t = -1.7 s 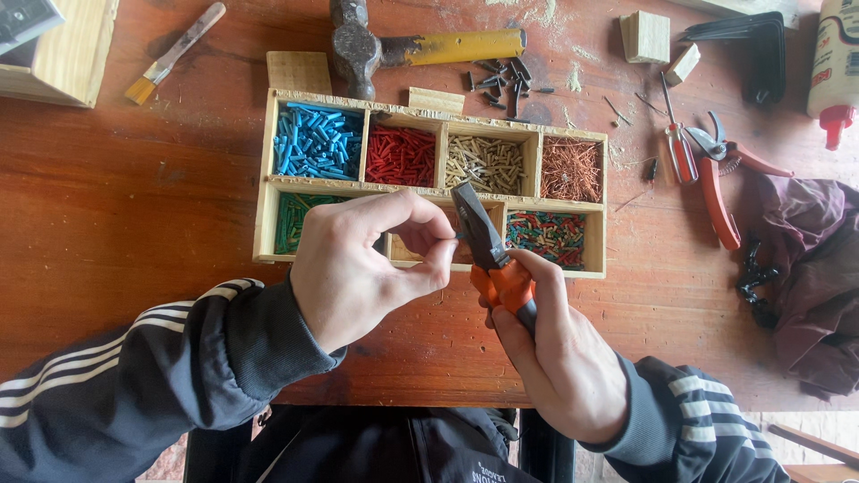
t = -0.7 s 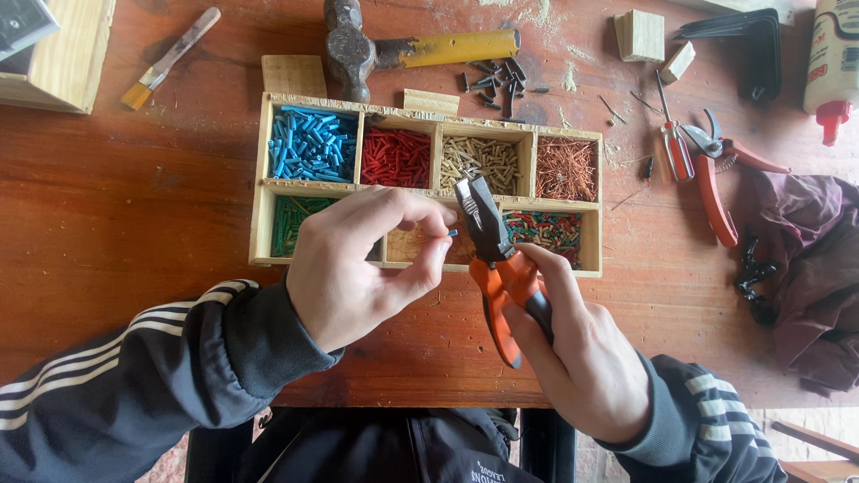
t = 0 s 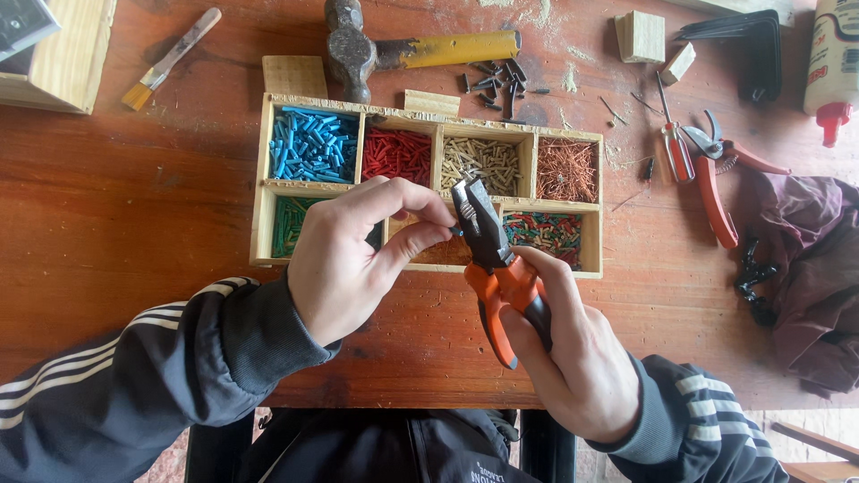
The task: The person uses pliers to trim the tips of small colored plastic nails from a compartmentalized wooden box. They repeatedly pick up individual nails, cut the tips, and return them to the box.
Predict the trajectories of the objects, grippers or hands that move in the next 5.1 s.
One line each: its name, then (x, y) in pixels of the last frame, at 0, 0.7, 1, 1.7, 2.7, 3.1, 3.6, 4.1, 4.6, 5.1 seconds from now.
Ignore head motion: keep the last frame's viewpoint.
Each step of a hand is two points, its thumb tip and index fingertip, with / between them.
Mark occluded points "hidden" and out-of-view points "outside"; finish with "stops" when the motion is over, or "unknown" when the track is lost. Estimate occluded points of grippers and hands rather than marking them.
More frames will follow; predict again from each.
orange-handled pliers: (497, 268) (499, 271) (499, 272) (498, 266) (501, 261) (504, 256) (502, 259) (521, 249) (665, 155) (752, 109)
small blue plastic nail: (455, 231) (450, 231) (452, 230) (452, 220) (446, 236) (413, 187) (403, 192) hidden hidden hidden
left hand: (445, 227)/(443, 221) (439, 220)/(438, 219) (439, 219)/(438, 221) (438, 218)/(439, 206) (449, 225)/(458, 226) (402, 183)/(419, 184) (394, 173)/(405, 189) (319, 84)/(315, 94) (343, 104)/(341, 93) (352, 114)/(352, 110)
right hand: (514, 316)/(518, 259) (517, 317)/(520, 258) (516, 318)/(519, 259) (514, 312)/(519, 255) (515, 307)/(522, 246) (518, 301)/(527, 240) (517, 302)/(525, 243) (529, 292)/(530, 233) (647, 211)/(655, 161) (742, 146)/(746, 132)

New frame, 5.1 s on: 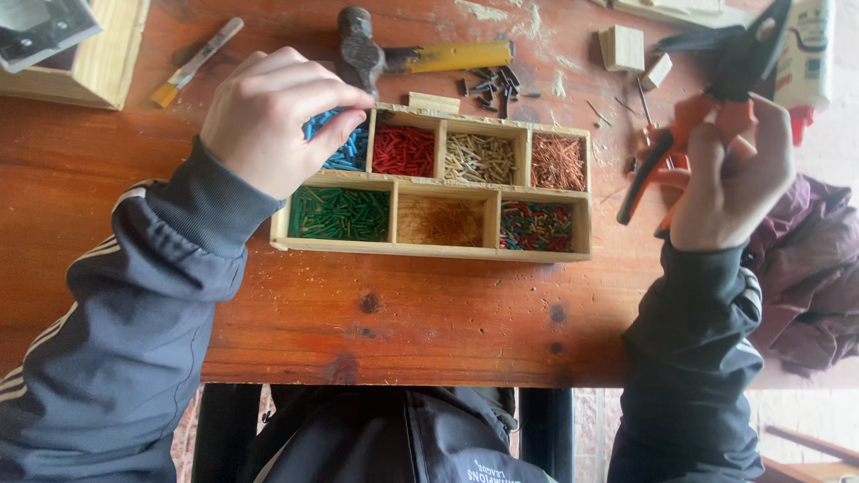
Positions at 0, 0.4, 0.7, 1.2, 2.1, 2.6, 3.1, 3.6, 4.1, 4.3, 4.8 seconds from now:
orange-handled pliers: (718, 105) (679, 111) (672, 115) (685, 115) (690, 144) stops
left hand: (366, 110)/(366, 106) (501, 208)/(493, 222) (523, 207)/(518, 227) (528, 213)/(509, 225) (484, 187)/(486, 187) (397, 128)/(405, 122) (358, 106)/(338, 109) (371, 154)/(368, 151) (374, 188)/(371, 196) (393, 189)/(377, 189) (512, 231)/(500, 211)
right hand: (711, 138)/(714, 124) (671, 129)/(678, 121) (659, 129)/(670, 129) (672, 130)/(686, 124) (676, 154)/(692, 136) (677, 163)/(685, 139) (679, 162)/(686, 134) (685, 166)/(694, 135) (680, 168)/(692, 138) (683, 164)/(689, 139) (679, 159)/(693, 140)

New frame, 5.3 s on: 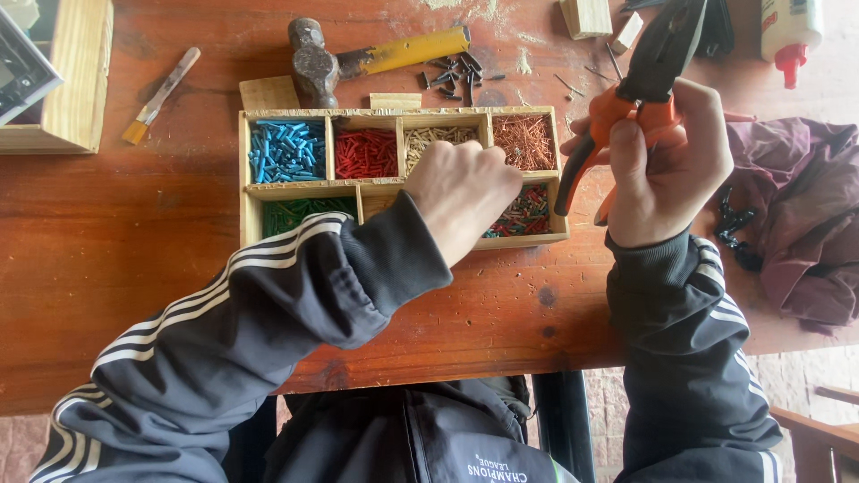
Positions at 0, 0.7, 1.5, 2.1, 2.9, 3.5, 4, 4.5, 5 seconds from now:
orange-handled pliers: (638, 105) (635, 104) (580, 152) (479, 216) (459, 237) (459, 249) (461, 258) (466, 266) (469, 265)
small green plastic nail: hidden hidden (483, 207) (410, 213) (426, 198) (434, 213) hidden hidden hidden
left hand: (488, 176)/(477, 201) (492, 188)/(481, 212) (471, 215)/(482, 201) (412, 227)/(402, 201) (419, 203)/(416, 199) (428, 212)/(422, 213) (433, 219)/(424, 222) (432, 228)/(428, 221) (433, 226)/(431, 223)
right hand: (623, 114)/(640, 98) (623, 115)/(637, 97) (583, 164)/(574, 155) (491, 269)/(461, 206) (469, 282)/(449, 223) (478, 280)/(458, 224) (479, 292)/(462, 230) (486, 298)/(474, 232) (492, 299)/(479, 231)

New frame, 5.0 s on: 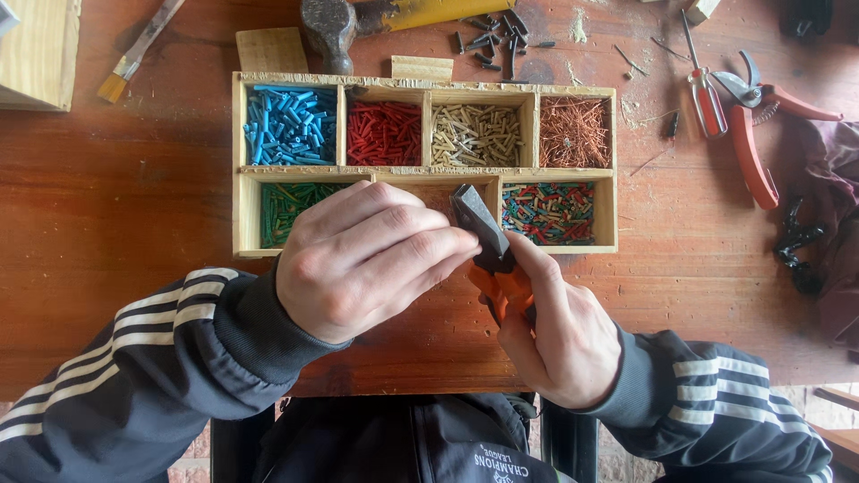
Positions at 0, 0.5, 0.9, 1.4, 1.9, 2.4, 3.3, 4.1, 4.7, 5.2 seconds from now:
orange-handled pliers: (498, 271) (500, 274) (504, 264) (497, 234) (480, 162) (451, 205) (471, 214) stops
small green plastic nail: hidden hidden hidden (442, 200) (390, 153) (414, 165) (414, 183) stops
left hand: (472, 243)/(469, 237) (474, 245)/(464, 239) (463, 232)/(459, 232) (432, 210)/(428, 200) (386, 161)/(369, 156) (401, 159)/(390, 166) (406, 177)/(399, 179) stops
right hand: (521, 311)/(514, 234) (518, 310)/(514, 237) (529, 317)/(513, 227) (493, 297)/(480, 204) (488, 229)/(477, 135) (469, 264)/(452, 173) (488, 262)/(483, 181) stops

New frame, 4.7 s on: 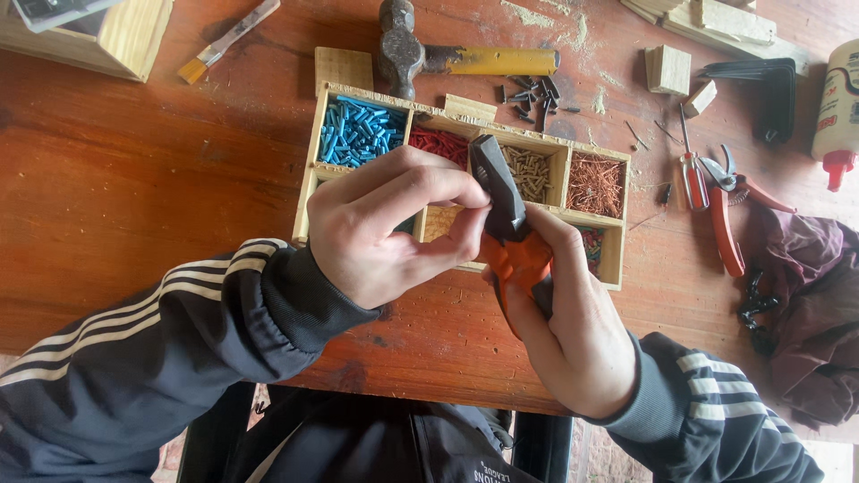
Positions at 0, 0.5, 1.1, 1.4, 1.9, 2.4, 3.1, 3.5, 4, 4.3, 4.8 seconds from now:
orange-handled pliers: (510, 239) (509, 240) (516, 250) (515, 253) (513, 253) (513, 257) (516, 262) (518, 265) (518, 267) (530, 259) (588, 218)
left hand: (473, 192)/(479, 194) (477, 195)/(481, 197) (479, 202)/(483, 207) (482, 209)/(483, 220) (488, 211)/(488, 208) (486, 215)/(486, 215) (492, 233)/(491, 226) (486, 226)/(487, 229) (485, 213)/(474, 229) (473, 208)/(473, 225) (435, 135)/(439, 149)
right hand: (520, 284)/(522, 213) (521, 287)/(524, 212) (483, 291)/(497, 240) (485, 291)/(503, 288) (474, 290)/(485, 325) (474, 281)/(493, 315) (475, 282)/(495, 310) (479, 287)/(496, 310) (482, 287)/(496, 297) (495, 280)/(498, 280) (587, 243)/(599, 219)

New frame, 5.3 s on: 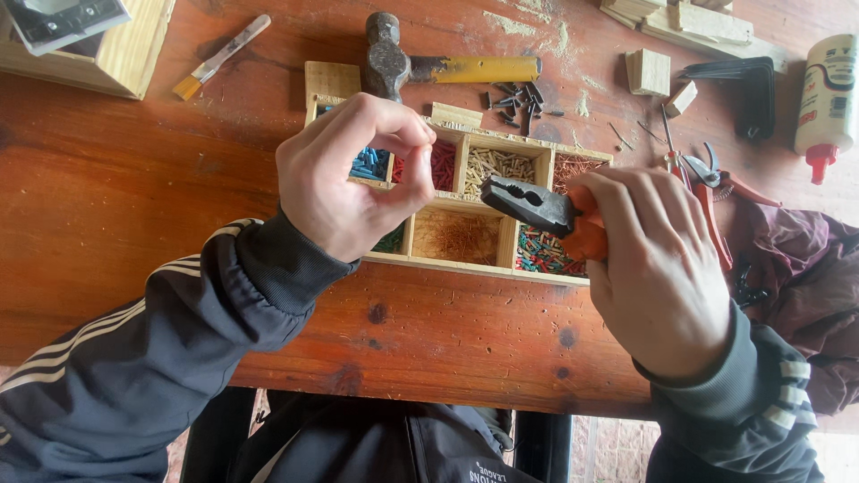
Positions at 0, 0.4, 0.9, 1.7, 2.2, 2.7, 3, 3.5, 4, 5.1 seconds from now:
orange-handled pliers: (573, 219) (579, 220) (569, 218) (552, 225) (553, 219) (592, 209) (587, 211) (600, 205) (704, 197) (695, 193)
small green plastic nail: hidden hidden hidden hidden hidden (464, 207) (465, 209) (443, 199) hidden hidden
left hand: (415, 138)/(419, 150) (422, 154)/(429, 164) (416, 159)/(426, 170) (450, 191)/(443, 189) (459, 195)/(453, 194) (456, 212)/(457, 200) (459, 213)/(474, 207) (440, 203)/(447, 193) (365, 203)/(383, 193) (504, 239)/(498, 234)
right hand: (612, 250)/(580, 198) (611, 238)/(596, 204) (608, 241)/(590, 200) (547, 201)/(596, 188) (597, 215)/(602, 180) (631, 209)/(639, 173) (620, 218)/(635, 174) (631, 209)/(643, 168) (672, 187)/(703, 173) (664, 197)/(676, 176)

